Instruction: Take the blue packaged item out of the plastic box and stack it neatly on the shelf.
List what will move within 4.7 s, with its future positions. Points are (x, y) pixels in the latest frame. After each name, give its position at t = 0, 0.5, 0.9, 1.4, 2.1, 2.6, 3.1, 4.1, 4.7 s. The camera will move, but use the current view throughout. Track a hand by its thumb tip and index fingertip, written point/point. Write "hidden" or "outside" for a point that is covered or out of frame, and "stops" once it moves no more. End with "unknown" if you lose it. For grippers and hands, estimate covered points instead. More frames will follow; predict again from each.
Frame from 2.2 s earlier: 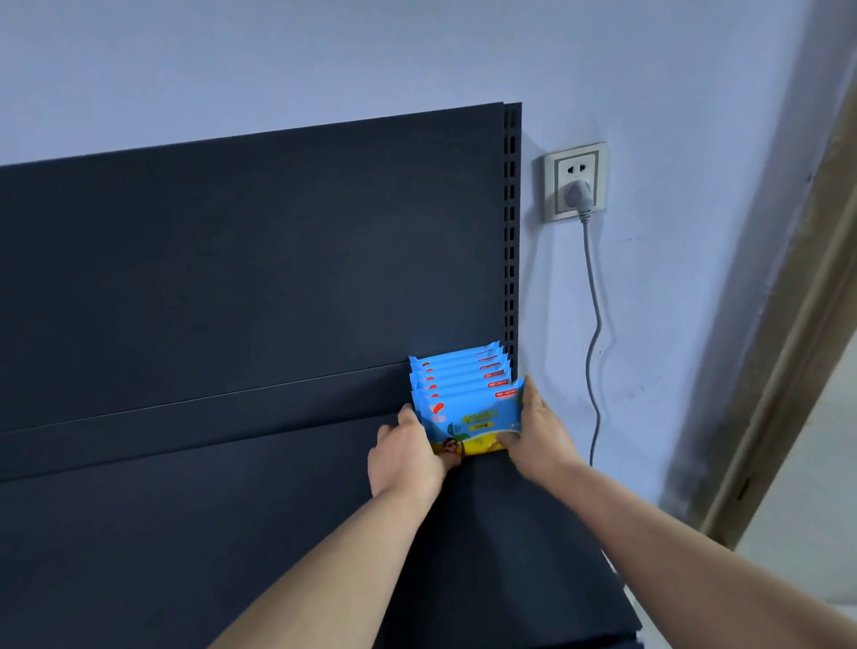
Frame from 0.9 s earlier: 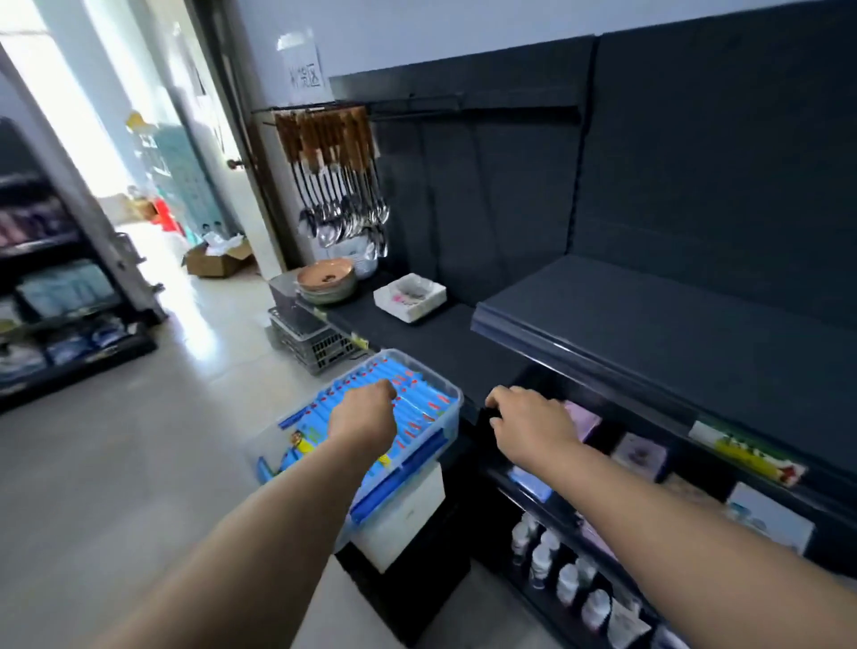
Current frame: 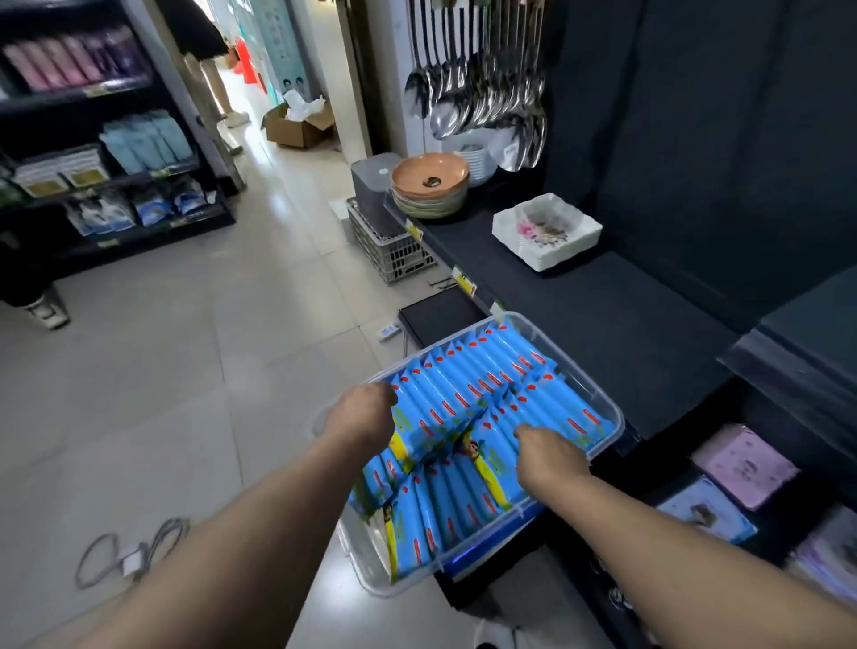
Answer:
blue and yellow wipes pack: hidden (400, 421) (400, 421) (394, 422) (505, 440) outside hidden hidden hidden
blue and yellow wipes pack: (497, 459) (490, 453) (494, 440) (493, 444) (631, 547) hidden hidden hidden hidden
left hand: (371, 410)/(391, 391) (371, 400)/(388, 386) (392, 400)/(412, 387) (379, 396)/(401, 383) (507, 423)/(516, 400) outside unknown
right hand: (537, 460)/(523, 440) (509, 470)/(509, 453) (510, 443)/(515, 427) (520, 462)/(511, 422) (660, 614)/(679, 551) unknown

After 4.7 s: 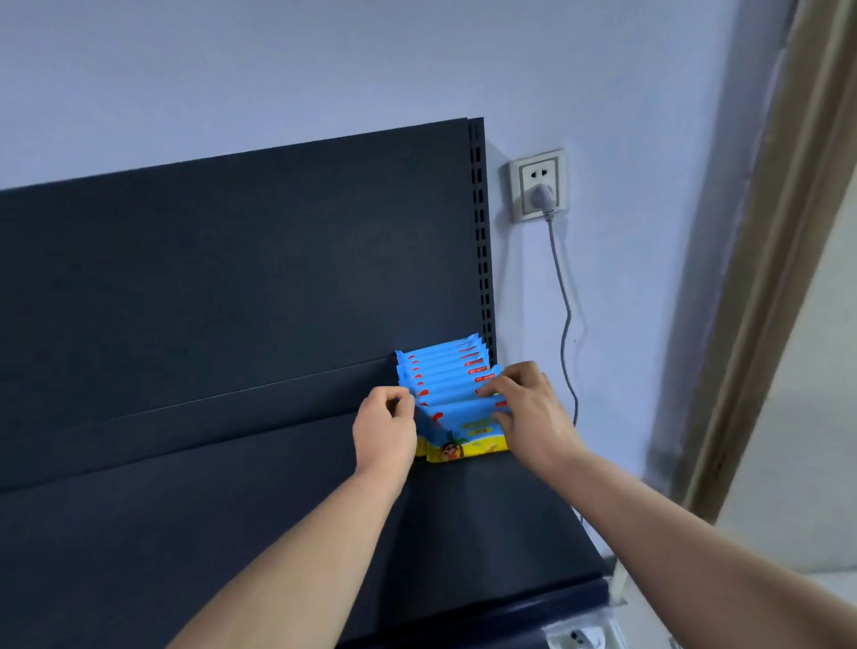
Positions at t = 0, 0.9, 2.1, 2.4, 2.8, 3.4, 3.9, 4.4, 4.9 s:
left hand: (404, 394)/(410, 392) (445, 462)/(387, 409) unknown
right hand: (503, 410)/(482, 388) (504, 440)/(527, 396) outside outside outside outside outside outside outside

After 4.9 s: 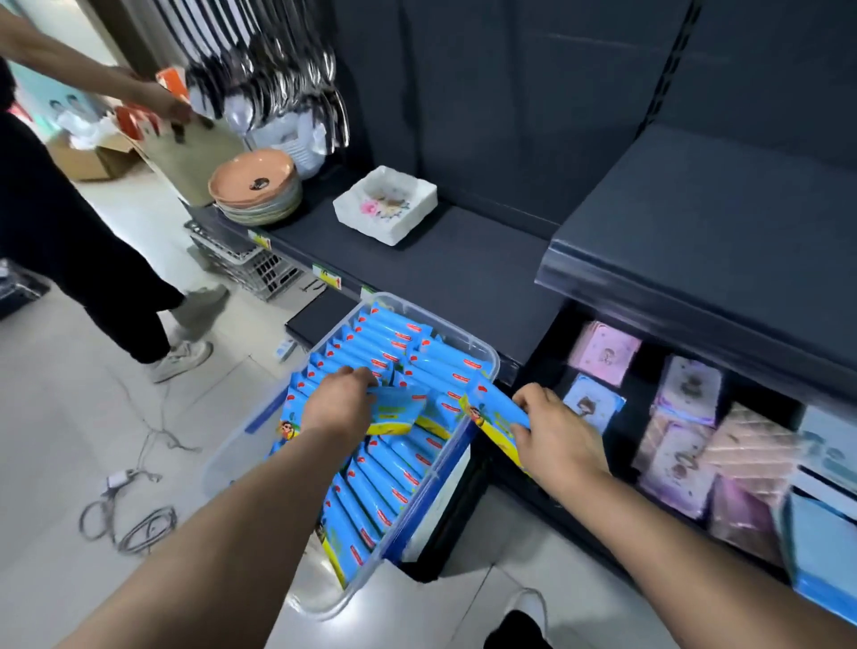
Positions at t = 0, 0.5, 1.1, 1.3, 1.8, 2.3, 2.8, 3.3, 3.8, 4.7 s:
blue and yellow wipes pack: (392, 409) (466, 466) outside outside hidden outside outside outside stops
blue and yellow wipes pack: (497, 419) (590, 589) hidden hidden hidden hidden hidden hidden hidden hidden
left hand: (371, 387)/(371, 377) (428, 452)/(439, 432) outside outside unknown
right hand: (514, 416)/(517, 399) (657, 609)/(629, 549) unknown

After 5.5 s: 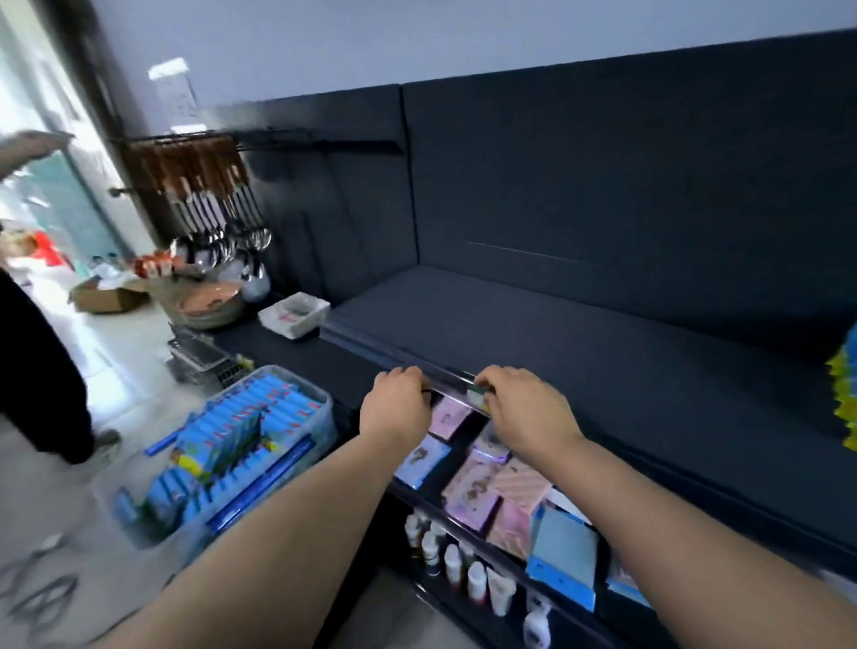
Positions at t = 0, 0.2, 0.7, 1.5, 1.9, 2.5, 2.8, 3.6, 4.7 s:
blue and yellow wipes pack: hidden hidden hidden hidden hidden (274, 422) (283, 424) (252, 422) (840, 477)
blue and yellow wipes pack: hidden hidden (273, 437) (273, 437) (263, 438) (295, 410) (299, 413) (297, 458) outside
left hand: (422, 389)/(421, 383) (315, 429)/(316, 426) (175, 460)/(186, 454) (185, 433)/(193, 430) (174, 443)/(188, 438) (253, 409)/(276, 401) (260, 416)/(276, 413) (243, 414)/(255, 402) (775, 421)/(800, 406)
right hand: (489, 385)/(476, 374) (381, 418)/(375, 409) (277, 437)/(275, 432) (283, 424)/(280, 417) (270, 435)/(275, 430) (295, 412)/(304, 403) (302, 415)/(311, 405) (307, 464)/(317, 448) outside

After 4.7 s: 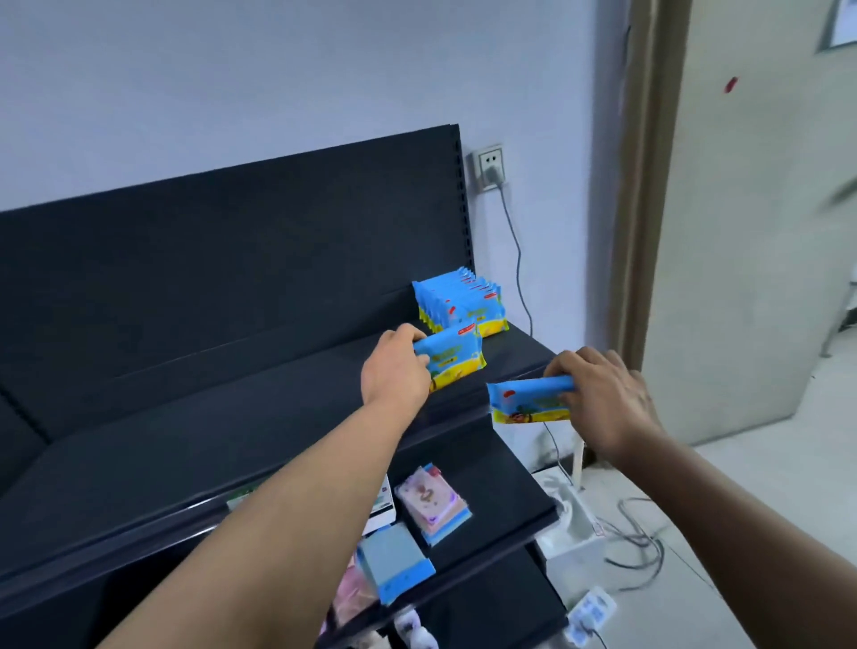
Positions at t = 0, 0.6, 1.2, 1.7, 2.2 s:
blue and yellow wipes pack: (450, 355) (483, 319) (475, 299) (475, 299) hidden
blue and yellow wipes pack: (530, 400) (519, 329) (486, 326) (480, 321) (484, 319)
left hand: (416, 349)/(419, 335) (472, 316)/(466, 306) (443, 294)/(443, 294) (473, 332)/(438, 302) (431, 333)/(409, 325)
right hand: (574, 389)/(549, 374) (544, 321)/(531, 309) (501, 318)/(487, 307) (496, 325)/(483, 300) (470, 325)/(451, 306)

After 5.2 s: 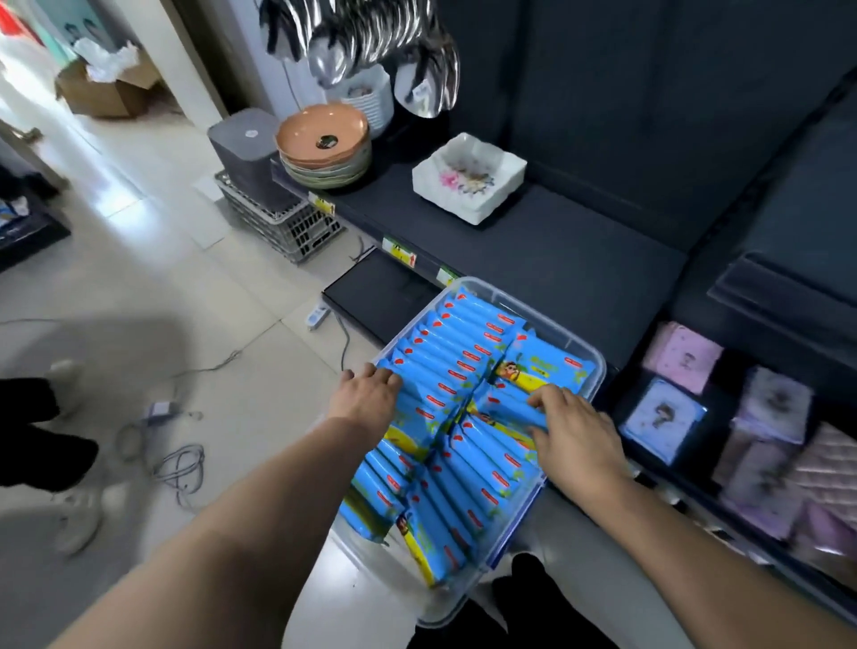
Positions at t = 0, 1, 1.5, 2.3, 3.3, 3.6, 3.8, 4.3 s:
blue and yellow wipes pack: (408, 426) (805, 389) outside outside outside outside stops
blue and yellow wipes pack: (513, 408) outside hidden outside outside outside outside outside
left hand: (374, 398)/(393, 374) (704, 353)/(720, 339) outside outside outside outside outside outside
right hand: (528, 418)/(531, 393) outside unknown

